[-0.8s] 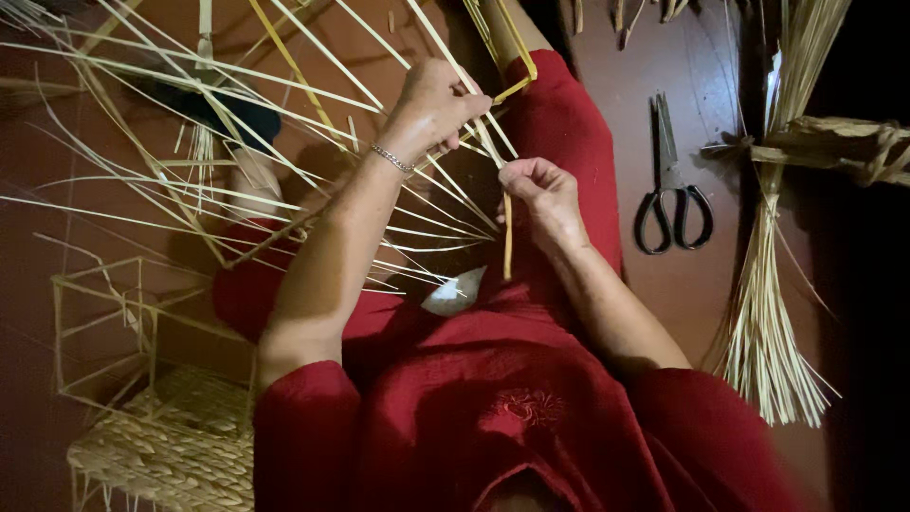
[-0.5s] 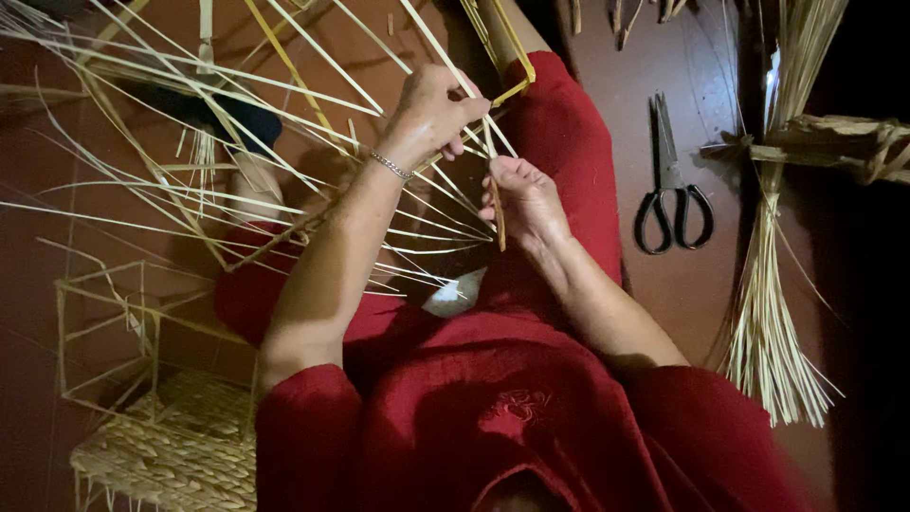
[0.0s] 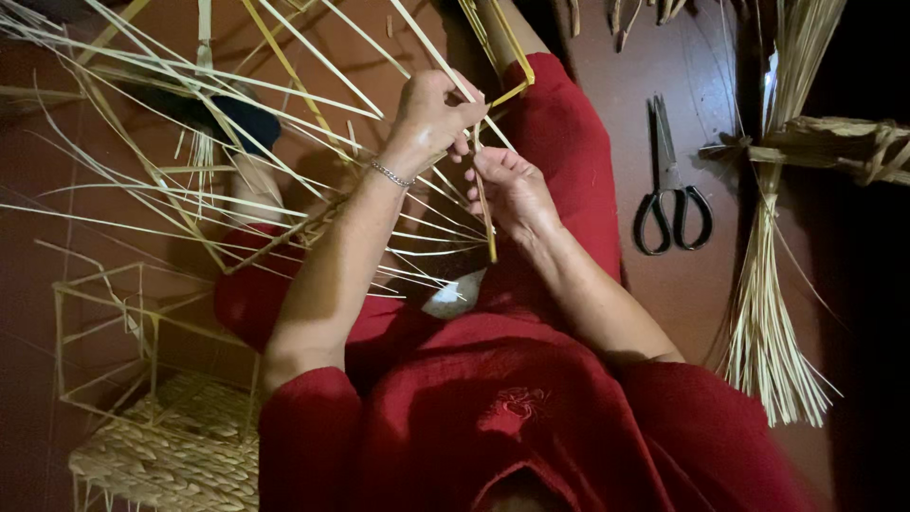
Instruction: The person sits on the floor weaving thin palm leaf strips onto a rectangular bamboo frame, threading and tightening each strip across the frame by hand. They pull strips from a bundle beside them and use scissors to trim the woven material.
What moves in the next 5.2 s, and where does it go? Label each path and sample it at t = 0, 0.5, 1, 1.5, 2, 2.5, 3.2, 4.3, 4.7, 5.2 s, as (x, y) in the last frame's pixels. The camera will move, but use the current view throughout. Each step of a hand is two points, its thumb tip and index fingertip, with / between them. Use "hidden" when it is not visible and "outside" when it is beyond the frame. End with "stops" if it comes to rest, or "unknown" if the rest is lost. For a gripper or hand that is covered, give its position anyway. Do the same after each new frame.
rectangular bamboo frame with pale strips: (299, 119) (299, 120) (301, 118) (301, 123) (304, 121) (303, 119) (300, 118) (321, 102) (300, 111) (301, 110)
short tan palm leaf strip: (483, 203) (493, 120) (487, 89) (509, 100) (510, 124) (502, 93) (509, 113) (511, 135) (518, 131) (517, 117)
long thin pale strip: hidden hidden hidden hidden hidden hidden hidden hidden (767, 247) (647, 213)
left hand: (481, 106)/(478, 103) (482, 109)/(485, 99) (476, 110)/(468, 76) (486, 116)/(488, 102) (492, 114)/(485, 102) (487, 106)/(488, 83) (494, 117)/(499, 107) (467, 114)/(469, 109) (478, 110)/(482, 107) (487, 87)/(489, 102)
right hand: (482, 158)/(476, 160) (526, 130)/(522, 109) (498, 48)/(497, 39) (547, 69)/(550, 64) (523, 131)/(528, 130) (520, 57)/(537, 54) (526, 114)/(526, 107) (710, 144)/(740, 113) (650, 137)/(652, 126) (532, 156)/(533, 153)

